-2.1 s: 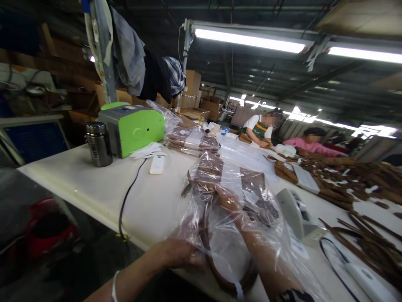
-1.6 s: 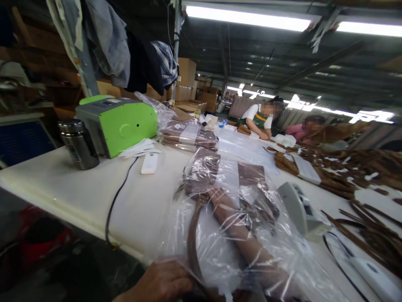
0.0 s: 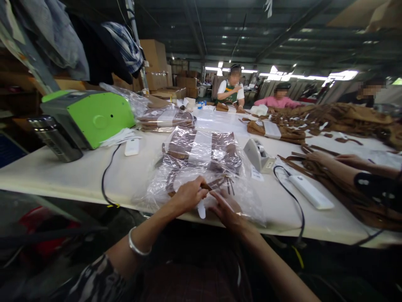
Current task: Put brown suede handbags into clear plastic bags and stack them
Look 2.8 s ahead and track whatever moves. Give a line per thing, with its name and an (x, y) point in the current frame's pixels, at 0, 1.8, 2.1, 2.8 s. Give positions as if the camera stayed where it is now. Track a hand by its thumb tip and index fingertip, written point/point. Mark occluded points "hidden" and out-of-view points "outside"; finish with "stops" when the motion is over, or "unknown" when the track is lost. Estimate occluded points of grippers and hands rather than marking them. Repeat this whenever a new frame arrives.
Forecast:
bundle of brown suede handbags with white band: (202, 153) (198, 152) (199, 153) (189, 153)
clear plastic bag: (201, 174) (198, 175) (197, 182) (188, 180)
left hand: (204, 191)/(206, 189) (207, 207)/(205, 204) (168, 201)/(163, 186) (163, 197)/(167, 185)

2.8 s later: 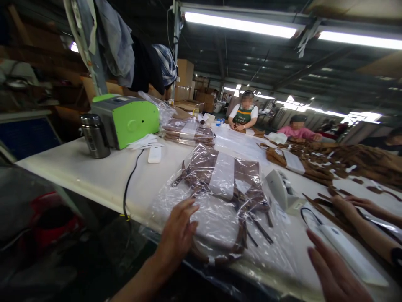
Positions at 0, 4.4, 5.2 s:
clear plastic bag: (219, 208) (227, 204) (219, 206)
left hand: (191, 222)/(196, 209) (266, 221)/(273, 209) (263, 236)/(267, 222)

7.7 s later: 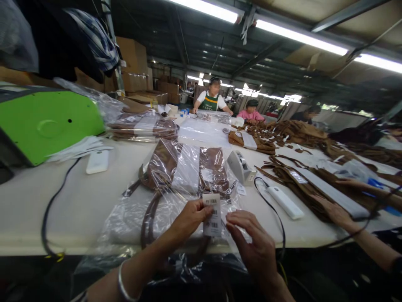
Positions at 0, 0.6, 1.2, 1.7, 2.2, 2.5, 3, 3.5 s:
white barcode label sheet: (212, 215) (204, 221) (216, 219) (229, 225) (233, 222) (238, 217) (218, 209) (193, 206)
left hand: (217, 209)/(218, 211) (204, 226)/(202, 229) (218, 223)/(210, 223) unknown
right hand: (228, 223)/(226, 219) (209, 214)/(210, 213) (221, 229)/(214, 225) (232, 233)/(228, 230) (238, 229)/(236, 227) (247, 218)/(241, 221) (232, 222)/(225, 218) (201, 215)/(195, 216)

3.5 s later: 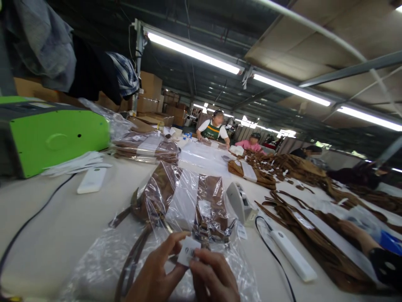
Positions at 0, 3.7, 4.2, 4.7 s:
white barcode label sheet: (189, 252) hidden hidden (171, 258)
right hand: (197, 267)/(190, 268) (171, 180)/(174, 176) (153, 186)/(159, 172) (174, 266)/(175, 264)

